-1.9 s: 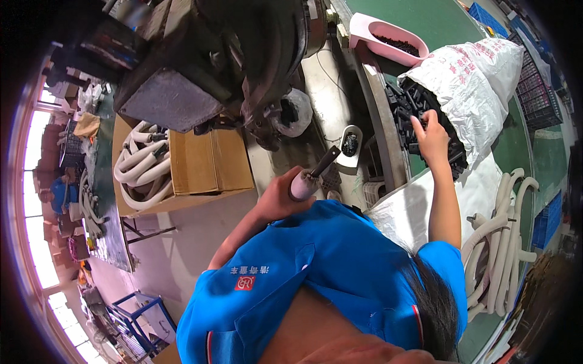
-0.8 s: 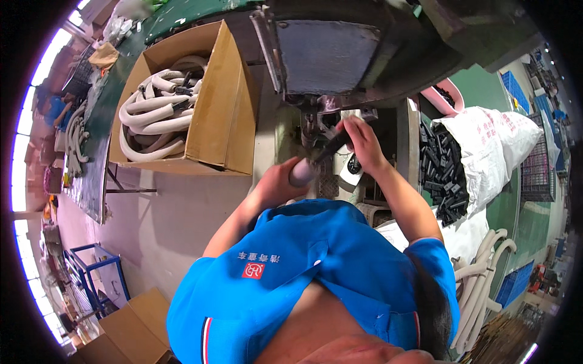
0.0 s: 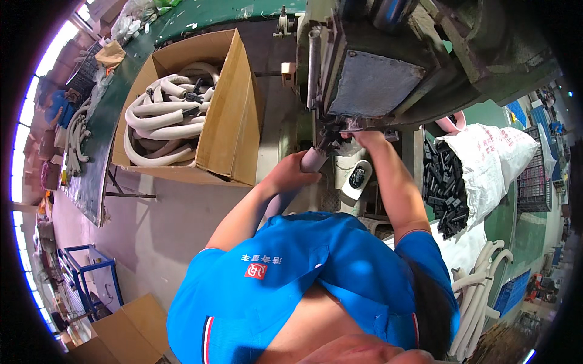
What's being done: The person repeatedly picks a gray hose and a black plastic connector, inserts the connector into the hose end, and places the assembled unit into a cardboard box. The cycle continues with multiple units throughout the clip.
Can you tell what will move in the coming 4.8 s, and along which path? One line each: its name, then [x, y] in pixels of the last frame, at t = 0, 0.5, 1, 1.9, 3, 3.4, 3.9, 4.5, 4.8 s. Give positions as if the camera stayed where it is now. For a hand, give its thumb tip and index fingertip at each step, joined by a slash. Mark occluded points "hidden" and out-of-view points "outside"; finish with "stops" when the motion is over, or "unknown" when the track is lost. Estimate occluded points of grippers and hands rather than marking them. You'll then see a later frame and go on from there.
curved gray foam hose: [291, 187] [277, 184] [277, 182] [242, 211] [235, 178] [221, 169] [124, 97] hidden hidden
curved gray foam hose: hidden hidden hidden hidden hidden hidden hidden [448, 291] [430, 258]
black plastic connector: [332, 139] [342, 135] [339, 137] [284, 175] [326, 205] [310, 188] [195, 61] hidden hidden
left hand: [318, 178]/[313, 163] [313, 173]/[306, 167] [315, 174]/[302, 167] [258, 214]/[259, 200] [285, 199]/[282, 186] [268, 183]/[270, 170] [183, 87]/[182, 62] [268, 180]/[270, 169] [348, 216]/[354, 208]
right hand: [347, 115]/[347, 110] [342, 143]/[344, 141] [348, 124]/[350, 113] [352, 116]/[357, 107] [334, 195]/[342, 206] [337, 190]/[334, 198] [358, 196]/[359, 201] [441, 291]/[446, 295] [429, 249]/[430, 250]

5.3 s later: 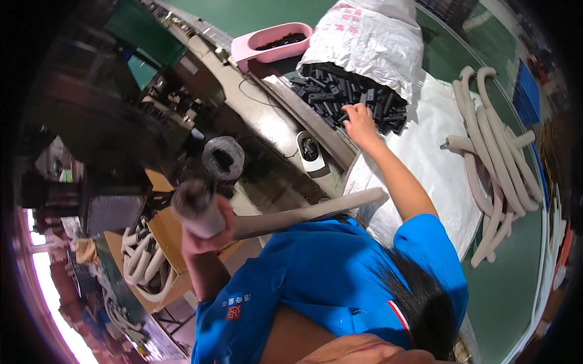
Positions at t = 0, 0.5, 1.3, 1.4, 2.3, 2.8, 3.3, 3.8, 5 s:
curved gray foam hose: [260, 224] [227, 229] [230, 252] [232, 250] [223, 224] [220, 224] [219, 222] [216, 222] [224, 255]
black plastic connector: hidden [275, 159] [249, 202] [247, 215] [218, 174] [237, 154] [234, 147] [223, 152] [225, 210]
left hand: [229, 239]/[223, 204] [234, 245]/[218, 227] [234, 267]/[223, 249] [237, 264]/[226, 249] [231, 221]/[224, 212] [227, 225]/[221, 213] [225, 222]/[216, 208] [222, 222]/[212, 207] [236, 265]/[227, 243]
right hand: [346, 122]/[346, 110] [285, 159]/[275, 158] [238, 187]/[240, 200] [237, 200]/[244, 211] [202, 160]/[209, 163] [241, 163]/[243, 159] [231, 148]/[224, 140] [225, 150]/[224, 145] [211, 168]/[207, 164]

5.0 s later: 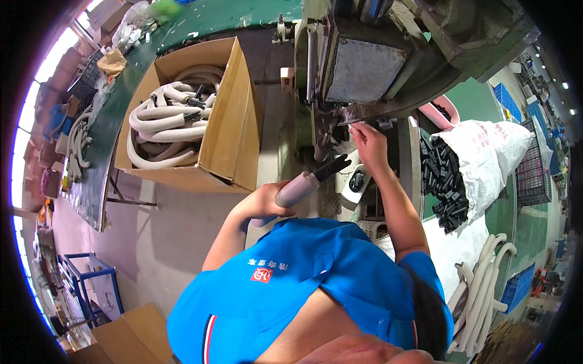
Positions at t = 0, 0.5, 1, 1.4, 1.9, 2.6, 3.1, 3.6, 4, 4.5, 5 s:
curved gray foam hose: [286, 197] [298, 193] [327, 201] [344, 203] [384, 203] [391, 218] [395, 205] [409, 210] [367, 191] [353, 200] [362, 198]
black plastic connector: [332, 167] [347, 191] [269, 147] [216, 120] hidden hidden hidden hidden hidden hidden hidden
left hand: [294, 214]/[295, 189] [296, 202]/[297, 183] [320, 205]/[331, 187] [247, 156]/[247, 149] [421, 201]/[434, 146] [421, 235]/[432, 201] [396, 218]/[404, 180] [398, 226]/[417, 189] [368, 203]/[377, 166] [355, 217]/[361, 176] [359, 214]/[371, 176]
right hand: [354, 130]/[352, 125] [354, 181]/[363, 188] [366, 195]/[363, 197] [420, 211]/[410, 194] [346, 234]/[349, 219] [338, 236]/[342, 209] [418, 218]/[429, 183] [406, 208]/[424, 206] [416, 174]/[413, 172] [429, 168]/[429, 165] [432, 176]/[424, 176]

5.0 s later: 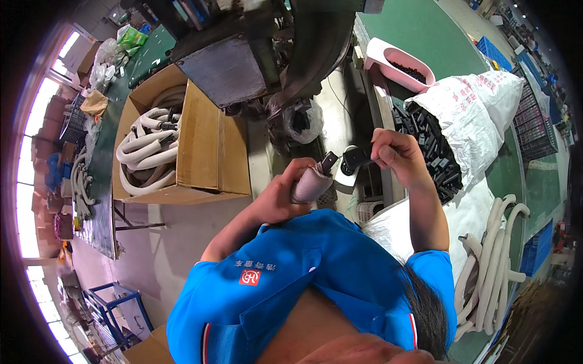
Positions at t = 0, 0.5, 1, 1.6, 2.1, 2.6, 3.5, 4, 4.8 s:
curved gray foam hose: [308, 188] [316, 194] [323, 200] [310, 176] [282, 172] [295, 167] [289, 166] [263, 187] [206, 192]
black plastic connector: [359, 157] [355, 159] [349, 167] [317, 143] [287, 119] [325, 107] [310, 110] [289, 150] [184, 104]
left hand: [309, 205]/[313, 163] [313, 212]/[310, 178] [318, 217]/[318, 185] [301, 190]/[295, 160] [280, 162]/[267, 133] [279, 186]/[271, 156] [264, 189]/[255, 170] [234, 208]/[235, 186] [184, 186]/[178, 171]
right hand: [377, 150]/[370, 152] [370, 146]/[355, 145] [355, 139]/[348, 146] [316, 123]/[310, 125] [280, 103]/[282, 107] [321, 115]/[324, 110] [308, 114]/[307, 103] [291, 114]/[292, 114] [369, 145]/[365, 144]

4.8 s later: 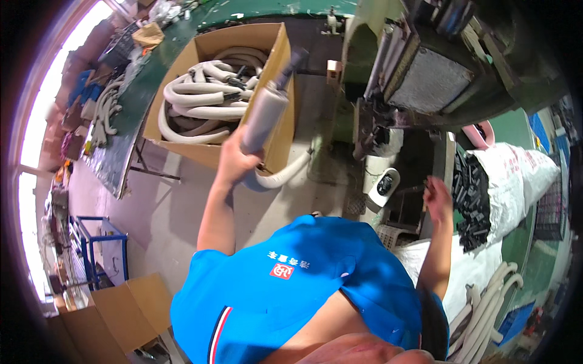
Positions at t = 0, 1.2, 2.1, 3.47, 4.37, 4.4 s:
curved gray foam hose: [250, 164] [207, 66] stops
curved gray foam hose: hidden hidden hidden [430, 227] [378, 223] [377, 224]
black plastic connector: [291, 67] [260, 69] stops
black plastic connector: hidden hidden hidden [486, 228] [439, 207] [439, 206]
left hand: [260, 153]/[257, 135] [323, 188]/[327, 177] [329, 202]/[330, 194] [439, 186]/[442, 193] [371, 240]/[378, 219] [370, 242]/[377, 221]
right hand: [436, 180]/[431, 178] [457, 272]/[459, 273] [435, 306]/[443, 307] [482, 236]/[483, 228] [446, 209]/[436, 197] [446, 209]/[436, 197]

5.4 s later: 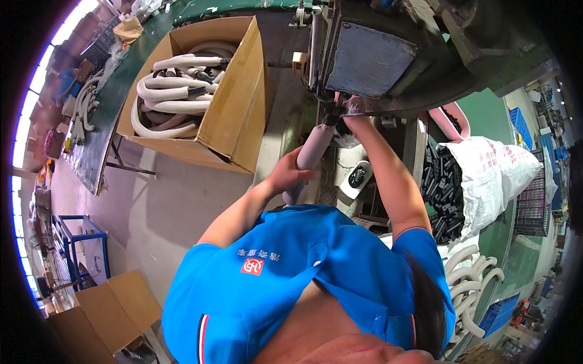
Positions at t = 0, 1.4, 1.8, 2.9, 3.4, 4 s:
curved gray foam hose: [304, 164] [291, 158] [281, 164] [275, 194] [310, 199] [349, 213]
black plastic connector: [332, 116] [336, 126] [339, 137] [328, 171] [286, 135] [249, 106]
left hand: [316, 174]/[314, 156] [301, 169]/[301, 162] [289, 179]/[290, 165] [274, 214]/[278, 190] [297, 203]/[306, 187] [267, 145]/[269, 143]
right hand: [337, 93]/[339, 97] [349, 117]/[351, 110] [353, 123]/[353, 118] [341, 140]/[334, 148] [343, 190]/[344, 207] [390, 213]/[378, 201]

